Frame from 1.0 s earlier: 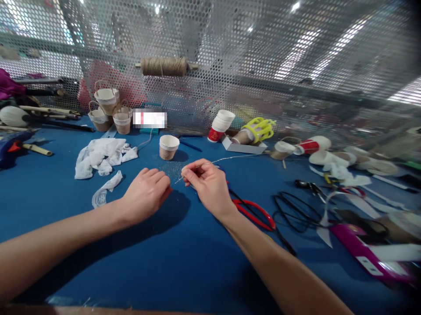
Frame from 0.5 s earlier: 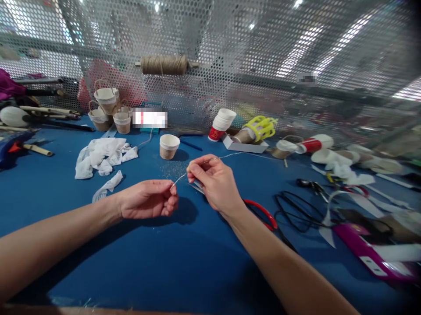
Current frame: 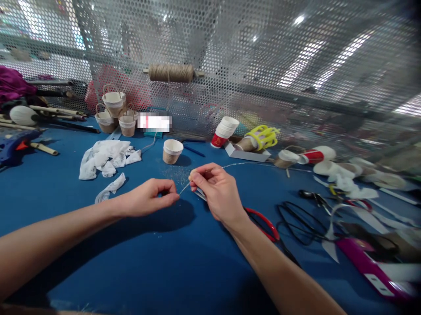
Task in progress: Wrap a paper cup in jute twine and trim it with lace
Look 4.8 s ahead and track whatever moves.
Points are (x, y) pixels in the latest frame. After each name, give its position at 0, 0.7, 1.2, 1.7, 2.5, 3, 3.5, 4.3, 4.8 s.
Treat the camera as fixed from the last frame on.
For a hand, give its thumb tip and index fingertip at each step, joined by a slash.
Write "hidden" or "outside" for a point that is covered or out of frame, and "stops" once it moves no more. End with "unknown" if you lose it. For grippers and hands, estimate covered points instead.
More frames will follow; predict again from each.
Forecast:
thin strand of jute twine: (221, 167) (225, 165) (221, 167) (215, 169) (211, 171) (213, 184) (208, 180) (209, 184) (210, 184)
left hand: (180, 195)/(170, 203) (177, 182)/(174, 194) (183, 201)/(173, 207) (171, 193)/(165, 200) (174, 196)/(170, 203) (177, 204)/(174, 210) (179, 210)/(173, 216) (180, 210)/(170, 220) (178, 211)/(170, 218)
right hand: (190, 172)/(195, 175) (196, 168)/(201, 171) (190, 174)/(196, 176) (184, 178)/(188, 180) (182, 180)/(185, 186) (180, 192)/(181, 200) (179, 196)/(182, 203) (179, 197)/(180, 208) (177, 199)/(181, 210)

